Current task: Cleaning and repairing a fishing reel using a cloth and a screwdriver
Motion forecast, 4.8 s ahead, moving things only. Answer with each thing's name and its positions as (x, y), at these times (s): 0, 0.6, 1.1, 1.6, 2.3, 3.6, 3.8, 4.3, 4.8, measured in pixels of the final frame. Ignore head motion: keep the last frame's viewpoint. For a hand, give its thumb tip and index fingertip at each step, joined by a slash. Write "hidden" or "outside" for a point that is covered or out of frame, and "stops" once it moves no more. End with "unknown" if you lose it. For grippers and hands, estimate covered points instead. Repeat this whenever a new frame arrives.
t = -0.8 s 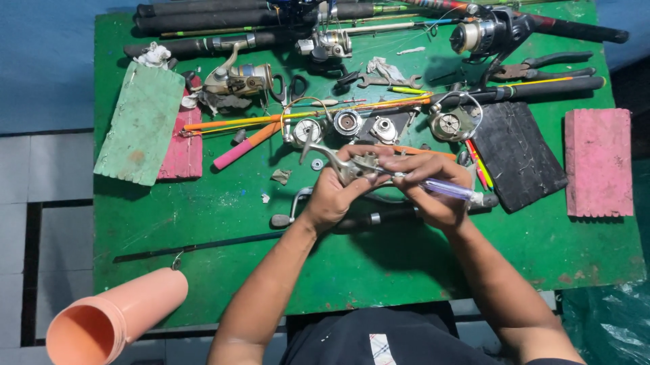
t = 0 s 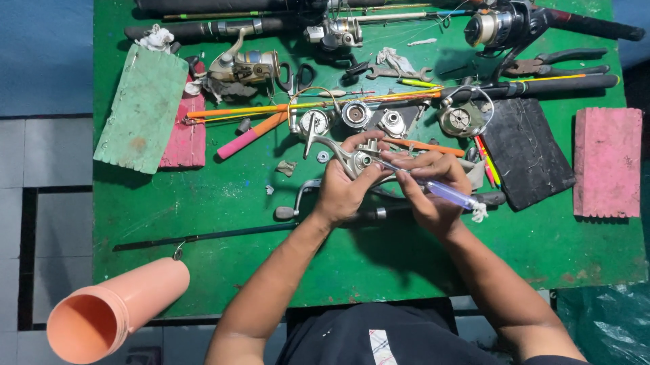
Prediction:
silver fishing reel body: (356, 161) (356, 163) (355, 168) (363, 176) (367, 172) (372, 183) (366, 179) (354, 170) (353, 168)
purple-handled screwdriver: (435, 188) (427, 201) (427, 197) (430, 187) (453, 163) (423, 176) (444, 162) (445, 157) (448, 167)
left hand: (380, 163)/(380, 131) (379, 163)/(378, 140) (378, 172)/(382, 151) (379, 189)/(388, 164) (388, 183)/(398, 155) (384, 208)/(387, 203) (380, 199)/(392, 184) (373, 183)/(385, 163) (378, 175)/(385, 151)
right hand: (394, 173)/(416, 176) (387, 178)/(408, 187) (385, 180)/(401, 187) (394, 182)/(410, 183) (431, 152)/(441, 146) (406, 167)/(403, 177) (422, 153)/(422, 177) (415, 152)/(400, 156) (411, 164)/(404, 160)

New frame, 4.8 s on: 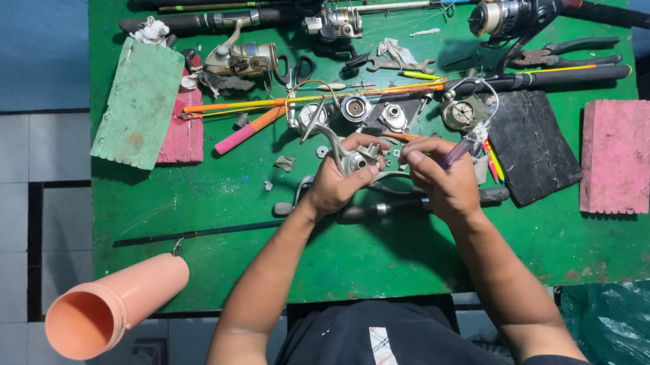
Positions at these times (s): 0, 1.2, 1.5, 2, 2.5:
purple-handled screwdriver: (451, 159) (442, 183) (436, 188) (430, 199) (432, 195)
left hand: (379, 168)/(386, 143) (381, 174)/(390, 149) (375, 173)/(382, 155) (374, 172)/(382, 156) (375, 183)/(381, 162)
right hand: (413, 156)/(406, 152) (402, 174)/(403, 165) (392, 176)/(399, 176) (386, 183)/(393, 185) (389, 185)/(391, 183)

